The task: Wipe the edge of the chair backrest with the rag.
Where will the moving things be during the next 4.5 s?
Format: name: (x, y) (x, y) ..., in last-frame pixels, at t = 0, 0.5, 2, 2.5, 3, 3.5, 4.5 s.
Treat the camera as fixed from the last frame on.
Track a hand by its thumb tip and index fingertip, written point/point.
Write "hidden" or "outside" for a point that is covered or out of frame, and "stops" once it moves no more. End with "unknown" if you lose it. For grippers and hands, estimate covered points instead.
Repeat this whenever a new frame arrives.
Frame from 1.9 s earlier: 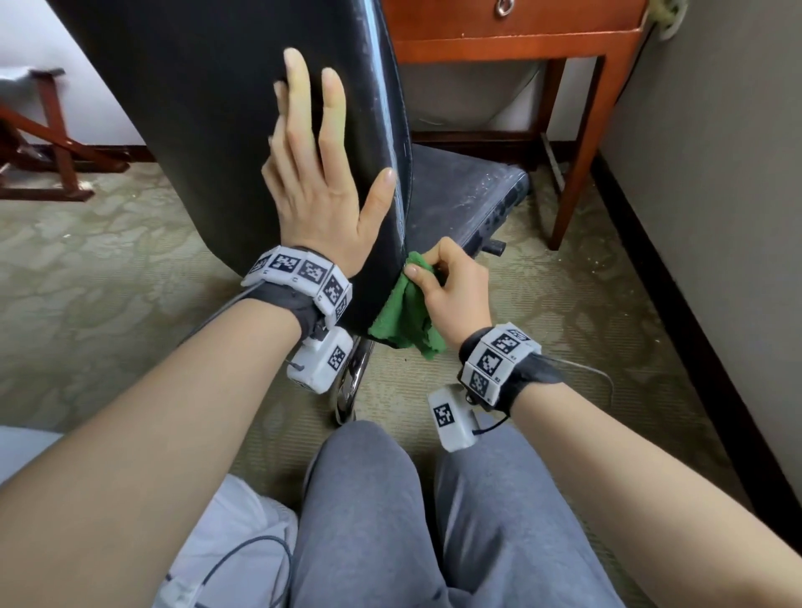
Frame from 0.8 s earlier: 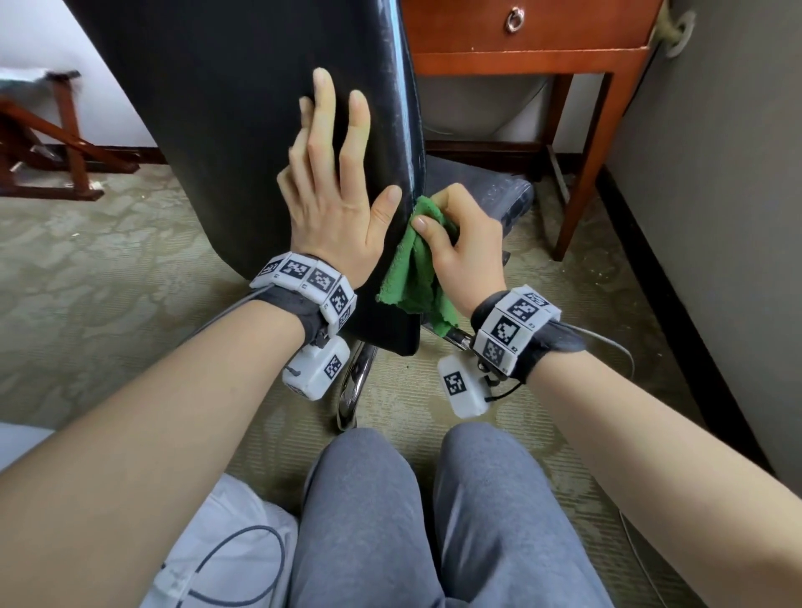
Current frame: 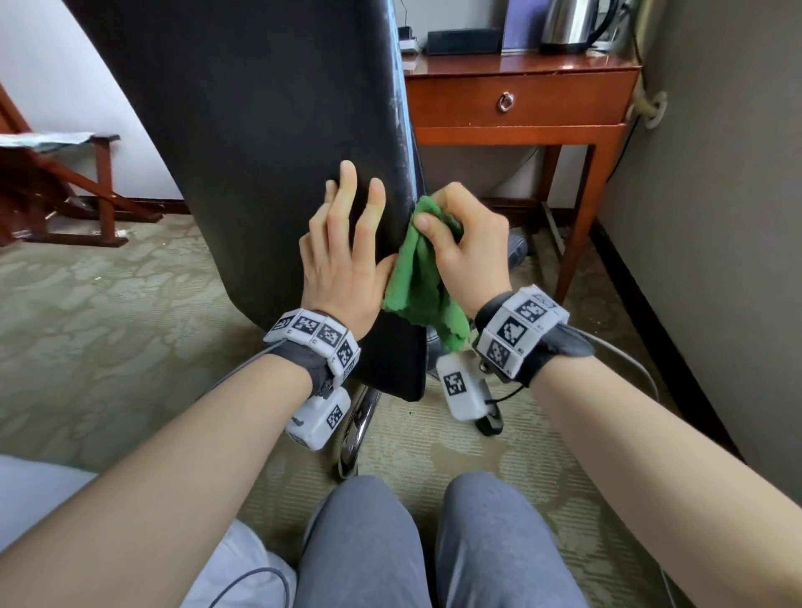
green rag: (422, 276) (422, 268) (406, 239) (407, 232) (409, 205) (402, 197) (400, 146)
black office chair: (307, 207) (303, 207) (271, 148) (272, 146) (272, 141) (270, 132) (269, 127)
left hand: (390, 256)/(368, 189) (391, 255)/(372, 190) (376, 175)/(340, 87) (377, 178)/(344, 88) (374, 178)/(345, 88) (360, 82)/outside (366, 89)/outside
right hand: (425, 217)/(436, 228) (426, 207)/(436, 215) (409, 152)/(424, 161) (409, 140)/(424, 147) (408, 102)/(424, 111) (413, 75)/(419, 81) (395, 18)/(419, 16)

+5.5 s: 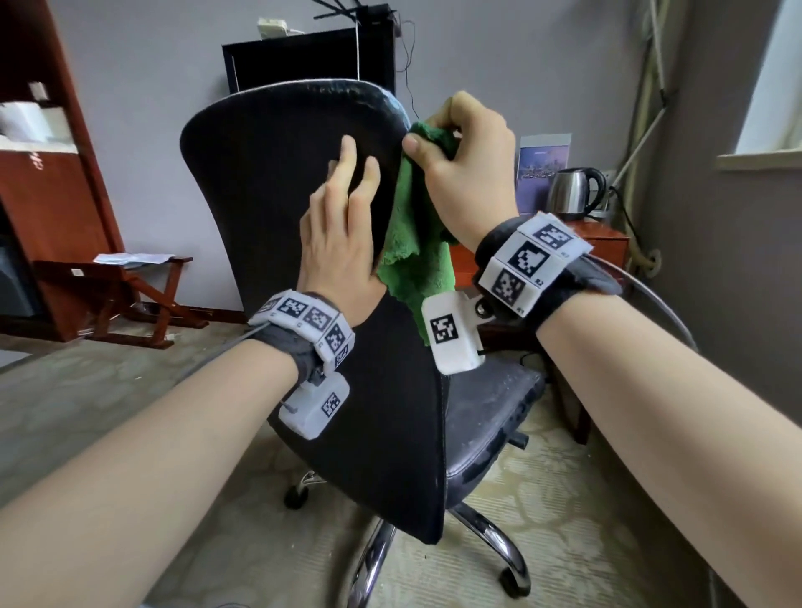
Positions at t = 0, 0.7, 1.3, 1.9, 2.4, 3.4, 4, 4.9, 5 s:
green rag: (416, 226) (461, 267) (447, 263) (476, 227) (498, 194) (505, 104) (545, 169) (534, 94) (537, 117)
black office chair: (345, 311) (356, 303) (356, 301) (373, 296) (369, 246) (374, 203) (390, 194) stops
left hand: (399, 243)/(364, 169) (426, 238)/(404, 168) (424, 240)/(398, 168) (452, 246)/(437, 167) (454, 267)/(444, 173) (403, 204)/(425, 118) (433, 191)/(452, 116) (448, 192)/(456, 115) (452, 196)/(457, 112)
right hand: (411, 143)/(432, 149) (460, 179)/(482, 190) (449, 167)/(472, 178) (493, 158)/(486, 138) (504, 164)/(509, 135) (512, 98)/(505, 90) (552, 132)/(542, 139) (522, 92)/(524, 78) (520, 102)/(524, 92)

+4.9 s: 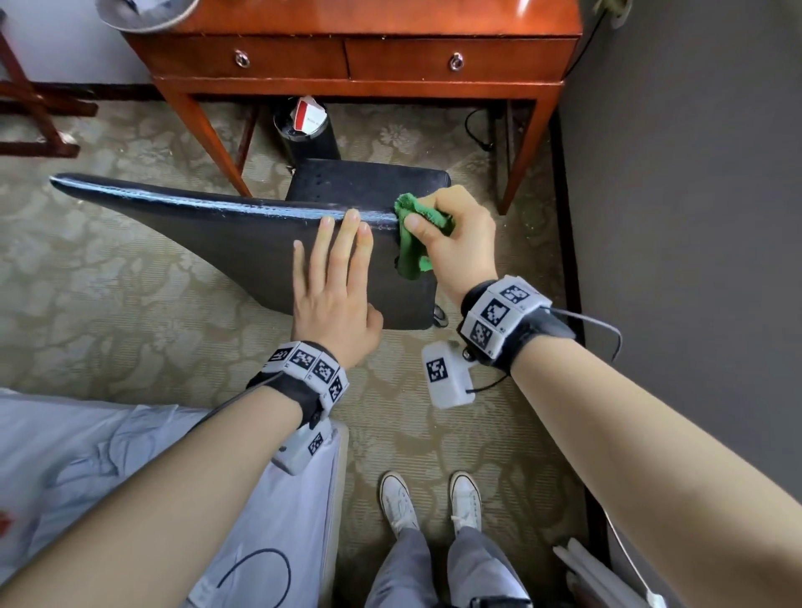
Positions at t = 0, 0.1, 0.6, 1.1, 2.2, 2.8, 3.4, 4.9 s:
green rag: (417, 234) (422, 237) (474, 263) (460, 268) (496, 250) (507, 251) (541, 273) (435, 201)
black office chair: (316, 244) (318, 245) (319, 252) (341, 243) (308, 234) stops
left hand: (363, 308)/(360, 228) (366, 305)/(360, 223) (359, 297)/(371, 224) (391, 228)/(375, 207) (500, 211)/(499, 215) (515, 258)/(503, 237) (505, 223)/(499, 208) (406, 217)/(399, 198)
right hand: (410, 217)/(410, 214) (412, 197)/(413, 205) (505, 228)/(492, 234) (469, 224)/(469, 219) (523, 230)/(518, 233) (533, 222)/(511, 236) (553, 214)/(541, 227) (433, 215)/(434, 216)

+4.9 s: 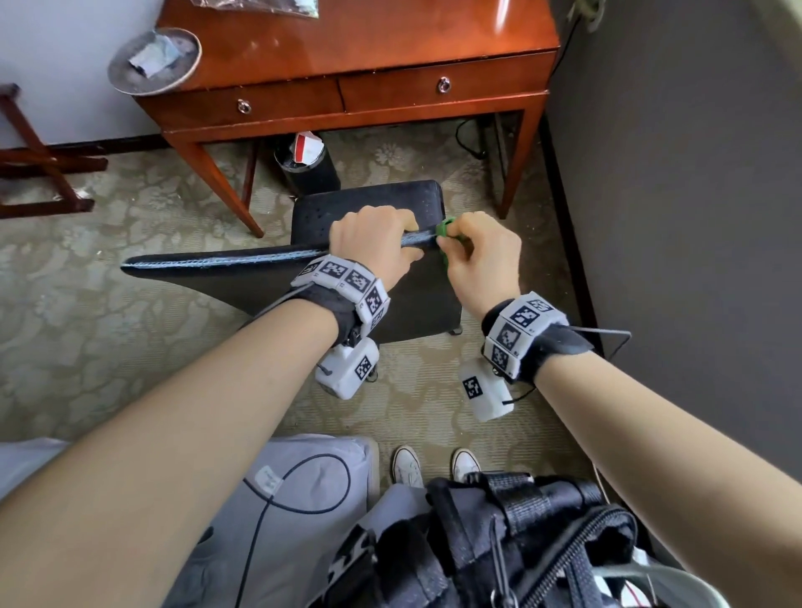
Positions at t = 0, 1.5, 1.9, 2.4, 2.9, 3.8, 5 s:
green rag: (449, 229) (457, 281) (456, 281) (427, 283) (453, 272) (461, 258) (430, 269)
black office chair: (341, 273) (349, 269) (346, 271) (345, 269) (353, 263) (351, 264) (348, 270)
left hand: (423, 246)/(414, 229) (380, 249)/(365, 227) (383, 247)/(368, 232) (393, 242)/(378, 230) (411, 235)/(392, 227) (391, 238)/(375, 219) (380, 241)/(368, 226)
right hand: (448, 242)/(449, 243) (464, 213)/(469, 217) (458, 222)/(463, 227) (443, 235)/(436, 232) (450, 230)/(442, 222) (462, 190)/(467, 184) (438, 219)/(430, 220)

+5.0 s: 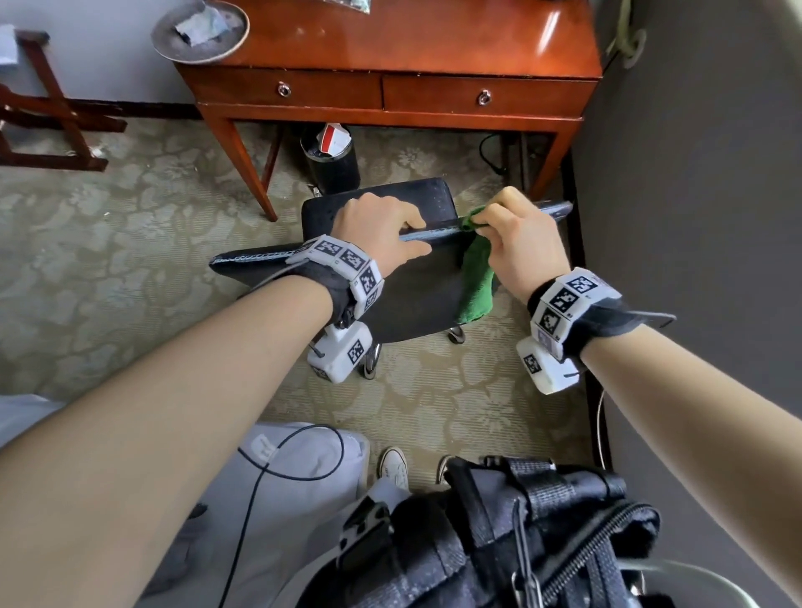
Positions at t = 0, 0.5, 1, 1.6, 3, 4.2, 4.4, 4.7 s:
green rag: (475, 273) (471, 280) (453, 277) (442, 284) (434, 285) (437, 282) (481, 265) (423, 295)
left hand: (430, 240)/(418, 223) (433, 238)/(423, 222) (421, 239)/(416, 216) (398, 242)/(388, 230) (414, 240)/(396, 237) (417, 243)/(407, 233) (418, 241)/(408, 232) (412, 243)/(398, 241)
right hand: (491, 226)/(482, 226) (505, 234)/(493, 226) (490, 229)/(476, 216) (484, 227)/(482, 218) (425, 236)/(431, 232) (455, 221)/(463, 217) (488, 214)/(495, 211) (415, 236)/(424, 233)

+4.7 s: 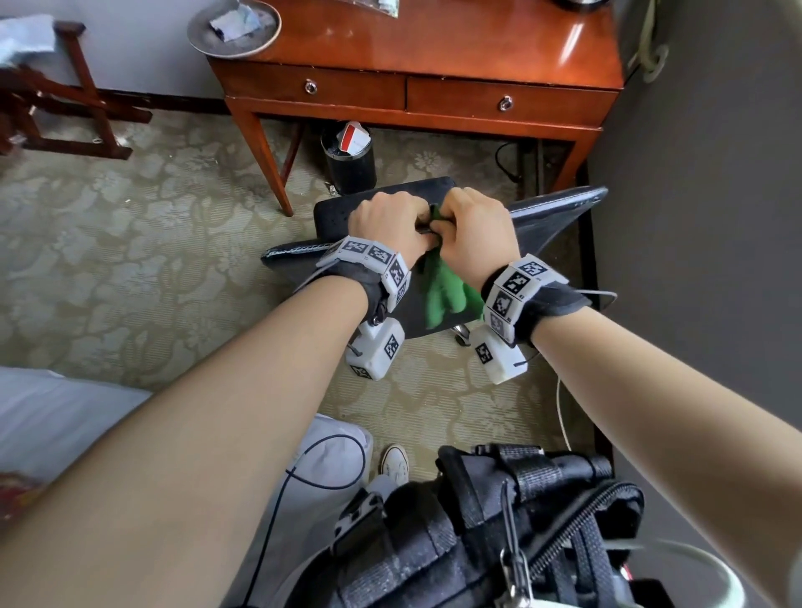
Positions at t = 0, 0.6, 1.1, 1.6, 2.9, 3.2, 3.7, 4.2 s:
green rag: (445, 283) (520, 246) (419, 283) (455, 290) (465, 288) (455, 276) (459, 286) (466, 273)
left hand: (437, 233)/(423, 230) (405, 235)/(401, 213) (400, 242)/(392, 227) (426, 239)/(416, 228) (441, 234)/(433, 230) (416, 249)/(402, 230) (437, 252)/(423, 242) (447, 251)/(432, 246)
right hand: (441, 225)/(450, 223) (528, 202)/(532, 200) (434, 223)/(444, 219) (435, 236)/(439, 225) (449, 229)/(454, 224) (473, 214)/(481, 209) (459, 226)/(467, 218) (464, 230)/(473, 228)

